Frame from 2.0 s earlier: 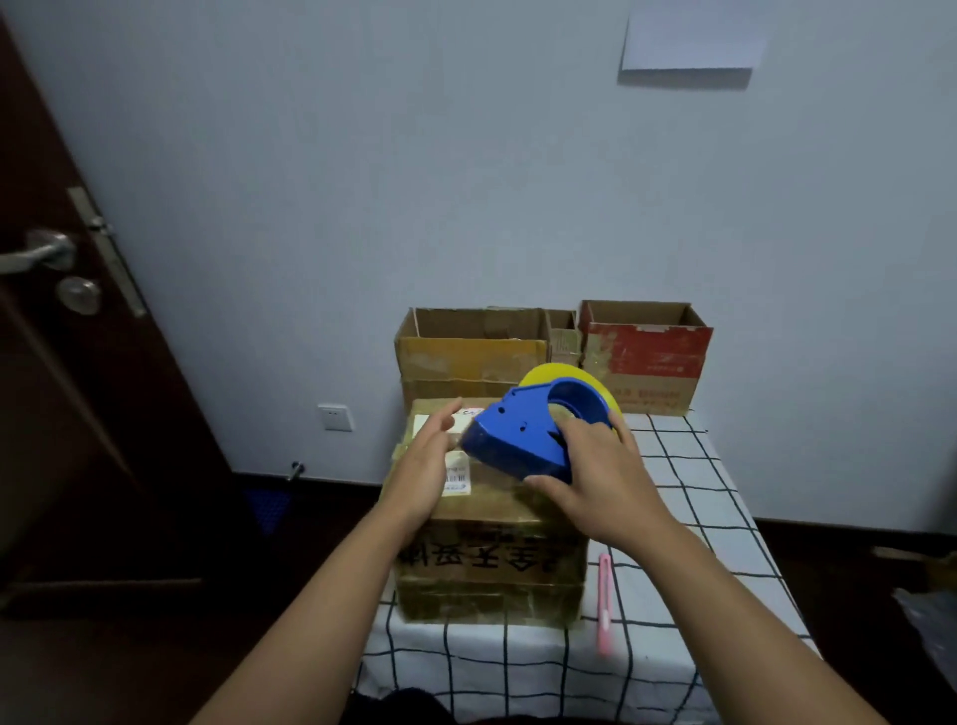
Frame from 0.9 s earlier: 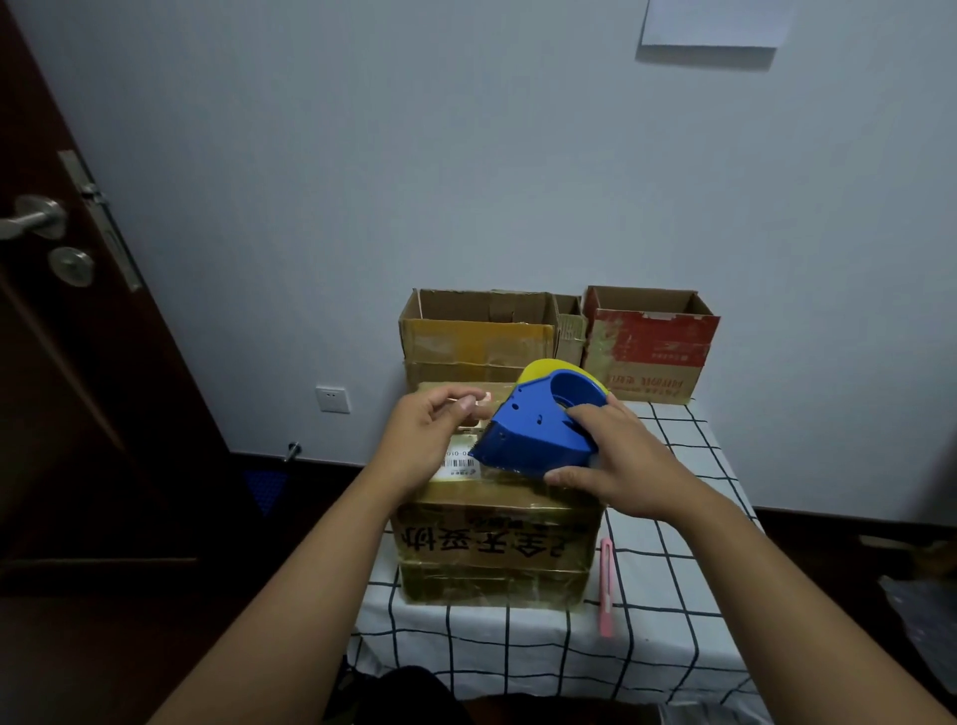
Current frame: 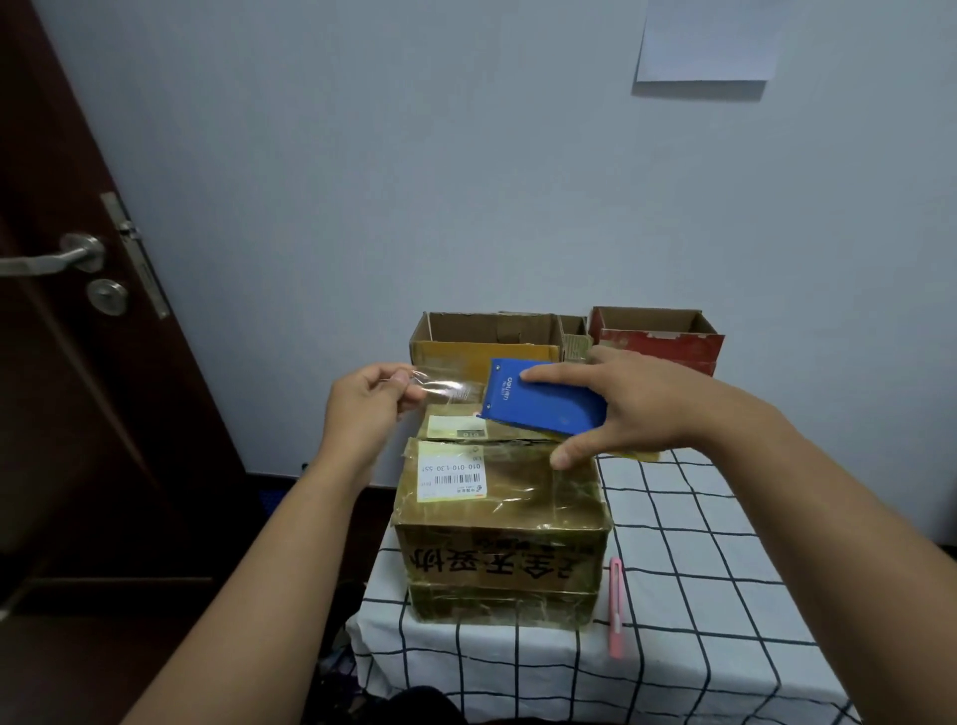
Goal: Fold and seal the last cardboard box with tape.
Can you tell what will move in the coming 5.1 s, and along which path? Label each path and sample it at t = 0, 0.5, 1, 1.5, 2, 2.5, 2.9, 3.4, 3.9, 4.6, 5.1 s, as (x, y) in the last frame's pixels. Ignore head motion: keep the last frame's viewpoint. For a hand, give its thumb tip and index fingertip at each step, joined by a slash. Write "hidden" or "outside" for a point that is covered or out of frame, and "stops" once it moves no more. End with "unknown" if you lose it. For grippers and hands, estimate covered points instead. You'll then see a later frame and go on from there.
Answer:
brown cardboard box with white labels: (504, 516) (504, 516) (504, 516) (504, 516) (504, 516) (501, 510) (500, 502) (503, 504) (502, 502) (496, 503) (494, 498)
blue tape dispenser with yellow tape roll: (556, 401) (568, 391) (552, 413) (560, 416) (552, 421) (550, 422) (551, 419) (551, 421) (622, 438) stops
left hand: (398, 371)/(413, 367) (407, 389)/(397, 384) (399, 408)/(401, 412) (385, 420)/(385, 427) (399, 459)/(401, 464) (462, 470)/(451, 447) (452, 453)/(442, 410) (474, 459)/(443, 414) (474, 460)/(462, 417) (524, 470)/(506, 416) (570, 489)/(530, 427)
right hand: (549, 451)/(519, 367) (555, 392)/(502, 352) (516, 411)/(491, 374) (523, 407)/(497, 375) (513, 413)/(490, 384) (510, 414)/(487, 385) (510, 408)/(493, 373) (515, 413)/(491, 377) (588, 434)/(558, 397) stops

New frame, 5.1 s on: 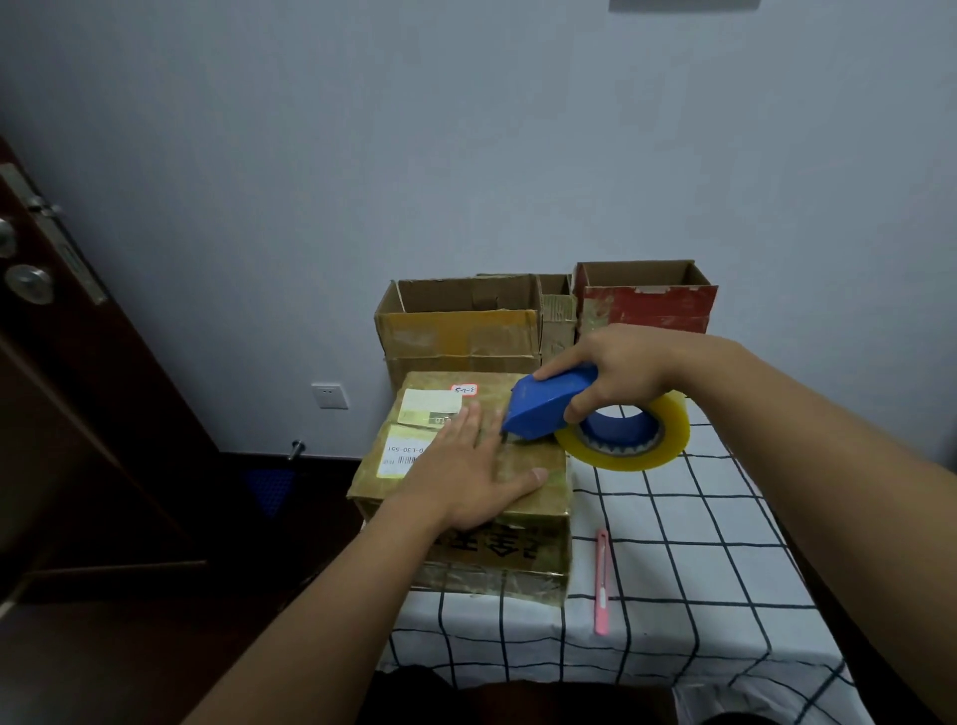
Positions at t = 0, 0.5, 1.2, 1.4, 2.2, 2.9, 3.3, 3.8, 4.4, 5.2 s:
blue tape dispenser with yellow tape roll: (597, 417) (652, 458) (658, 468) (710, 487) (681, 496) (694, 486) (682, 487) (725, 546) stops
left hand: (543, 469)/(502, 402) (556, 477)/(527, 407) (579, 484)/(555, 405) (582, 484)/(581, 413) (590, 487)/(587, 449) (593, 489)/(580, 444) (591, 486)/(581, 443) (589, 486)/(582, 445) (590, 482)/(585, 447) (588, 468)/(560, 408)
right hand: (558, 409)/(527, 372) (625, 454)/(595, 401) (641, 473)/(626, 407) (685, 492)/(664, 429) (649, 493)/(611, 441) (634, 490)/(625, 450) (658, 511)/(645, 456) (679, 560)/(658, 502) (582, 460)/(586, 434) (589, 452)/(567, 435)

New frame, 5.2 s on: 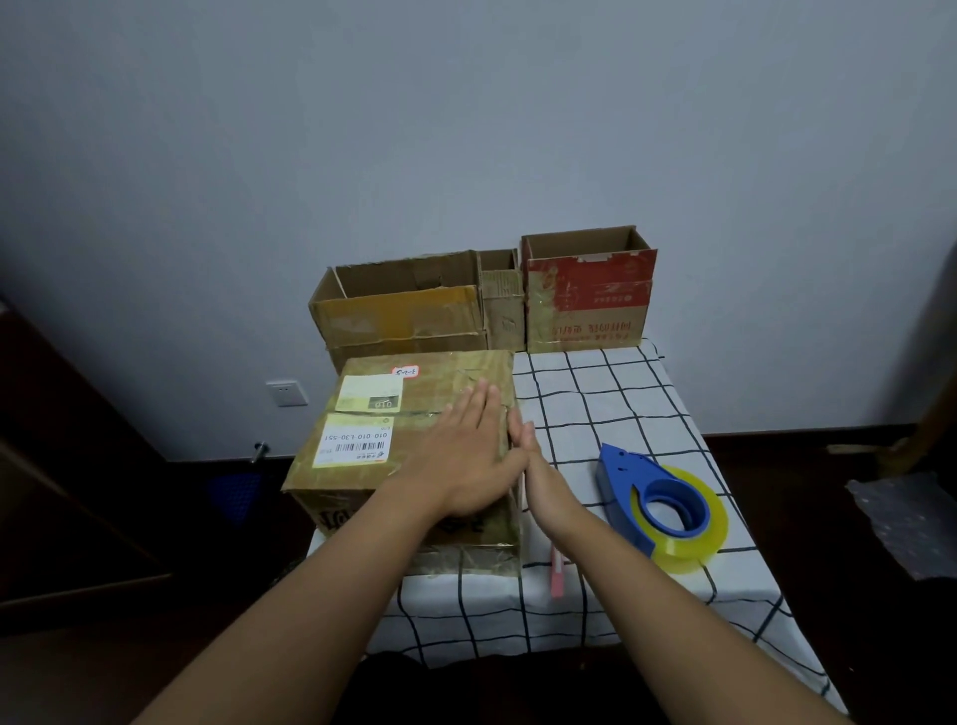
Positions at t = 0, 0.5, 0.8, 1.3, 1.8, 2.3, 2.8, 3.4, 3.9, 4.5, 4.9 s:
brown cardboard box with white labels: (408, 459) (407, 461) (406, 463) (406, 466) (382, 456) (412, 464) (404, 451) (418, 457) (429, 455) (409, 480) (409, 480)
blue tape dispenser with yellow tape roll: (664, 507) (664, 507) (664, 507) (664, 507) (664, 507) (664, 507) (664, 507) (654, 497) (665, 494) (563, 562) (473, 586)
left hand: (523, 440)/(495, 383) (512, 428)/(497, 385) (513, 428)/(495, 384) (492, 453)/(466, 428) (397, 476)/(338, 443) (347, 459)/(345, 418) (437, 466)/(436, 417) (436, 487)/(436, 437) (458, 488)/(444, 420) (477, 404)/(517, 422) (409, 452)/(436, 452)
right hand: (524, 424)/(507, 409) (525, 434)/(503, 425) (530, 438)/(512, 427) (494, 375)/(524, 343) (463, 387)/(503, 363) (496, 480)/(513, 475) (478, 491)/(472, 438) (620, 515)/(642, 496) (633, 533)/(654, 514) (602, 642)/(592, 572) (535, 664)/(522, 593)

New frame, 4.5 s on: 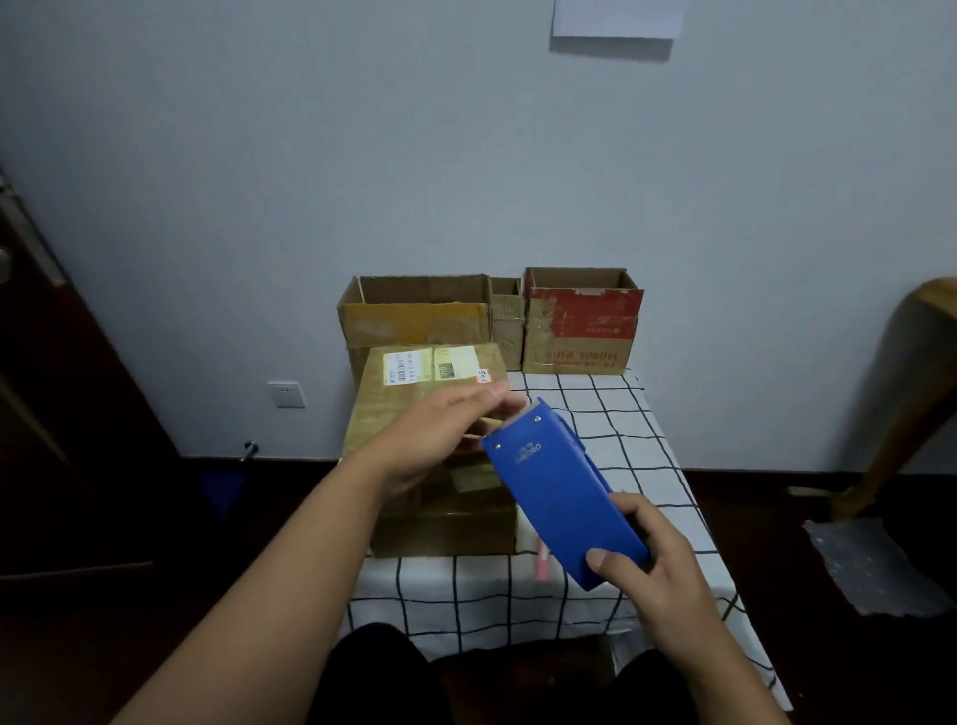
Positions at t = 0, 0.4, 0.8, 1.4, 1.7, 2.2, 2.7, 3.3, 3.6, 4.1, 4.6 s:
blue tape dispenser with yellow tape roll: (568, 493) (504, 505) (501, 478) (473, 414) (484, 419) (503, 412) (500, 421) (478, 403) (481, 408) (483, 416) (534, 415)
left hand: (503, 382)/(531, 402) (442, 419)/(460, 425) (422, 426)/(449, 401) (447, 402)/(447, 368) (449, 404)/(458, 371) (409, 400)/(421, 381) (381, 388)/(407, 391) (409, 392)/(424, 397) (413, 401)/(428, 413) (412, 419)/(424, 411) (365, 387)/(372, 393)
right hand: (592, 562)/(585, 515) (541, 573)/(530, 527) (549, 497)/(521, 483) (485, 378)/(477, 348) (470, 417)/(469, 349) (494, 402)/(478, 342) (489, 412)/(469, 344) (479, 420)/(456, 338) (481, 425)/(457, 343) (482, 431)/(456, 357) (534, 419)/(501, 359)

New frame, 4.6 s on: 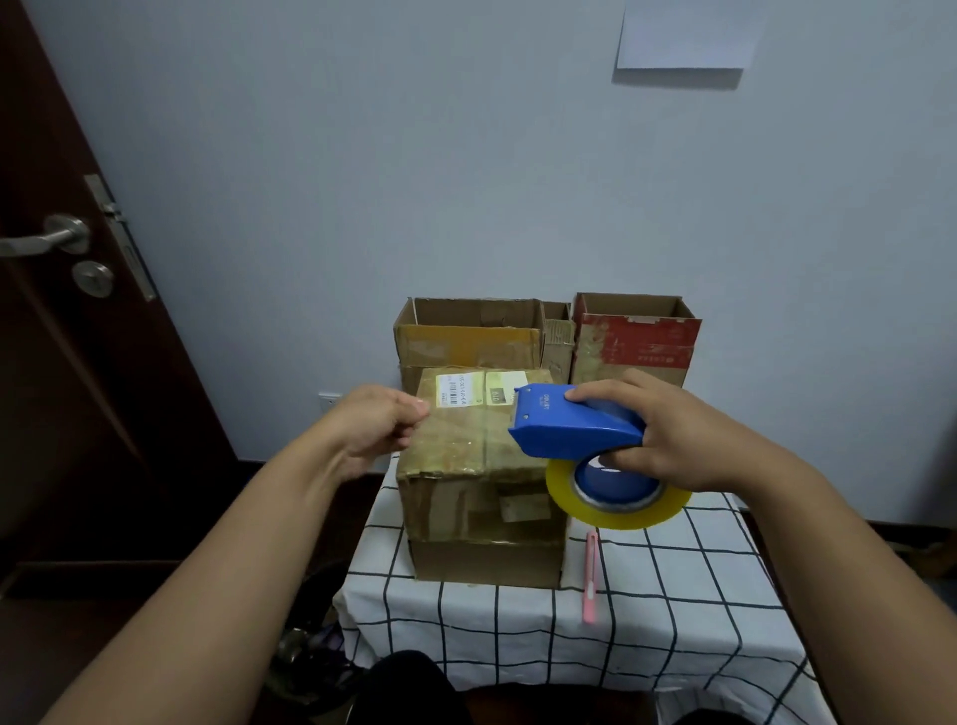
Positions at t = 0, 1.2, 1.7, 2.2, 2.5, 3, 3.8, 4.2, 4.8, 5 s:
brown cardboard box with white labels: (484, 474) (484, 474) (484, 474) (485, 471) (491, 469) (501, 471) (513, 467) stops
blue tape dispenser with yellow tape roll: (601, 453) (617, 463) (614, 465) (613, 465) (612, 465) (638, 476) (655, 490) (676, 501) (679, 512) (692, 524)
left hand: (426, 411)/(432, 418) (395, 459)/(398, 469) (397, 453)/(392, 457) (470, 463)/(465, 428) (511, 486)/(510, 433) (499, 481)/(507, 452) (553, 503)/(553, 458) (547, 507)/(562, 458) (547, 509)/(569, 460) (543, 513)/(566, 462)
right hand: (597, 455)/(567, 393) (583, 457)/(543, 409) (583, 457)/(543, 409) (582, 459)/(544, 410) (588, 460)/(542, 412) (631, 467)/(582, 419) (652, 485)/(618, 433) (677, 501)/(652, 451) (661, 495)/(607, 469) (677, 512)/(648, 466)

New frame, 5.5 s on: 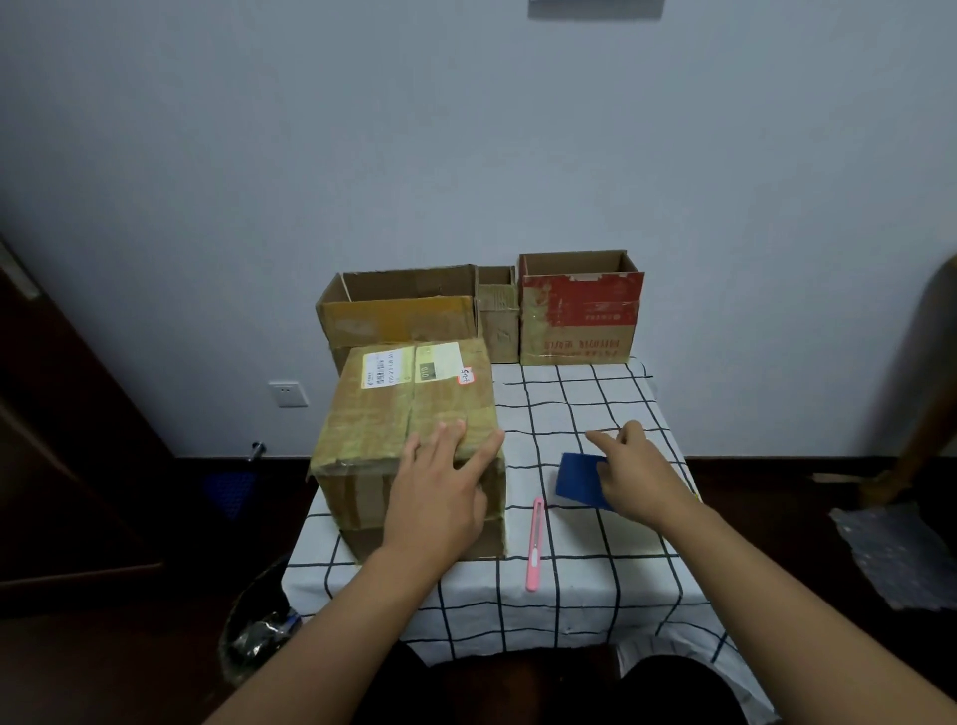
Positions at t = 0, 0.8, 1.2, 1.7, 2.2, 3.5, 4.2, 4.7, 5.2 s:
brown cardboard box with white labels: (413, 445) (411, 444) (407, 444) (403, 445) stops
blue tape dispenser with yellow tape roll: (601, 481) (626, 514) stops
left hand: (471, 500)/(491, 438) (476, 488)/(475, 423) (475, 488)/(477, 422) (400, 465)/(369, 406) (385, 448)/(359, 450) (363, 462)/(355, 444) (320, 473)/(315, 448) (307, 479)/(313, 462) (364, 453)/(295, 414)
right hand: (603, 464)/(590, 425) (554, 500)/(575, 473) (504, 438)/(503, 443) (508, 446)/(506, 438) (431, 453)/(446, 444) (422, 469)/(445, 451) (434, 474)/(449, 448) (434, 472)/(446, 446) (435, 472)/(440, 439)

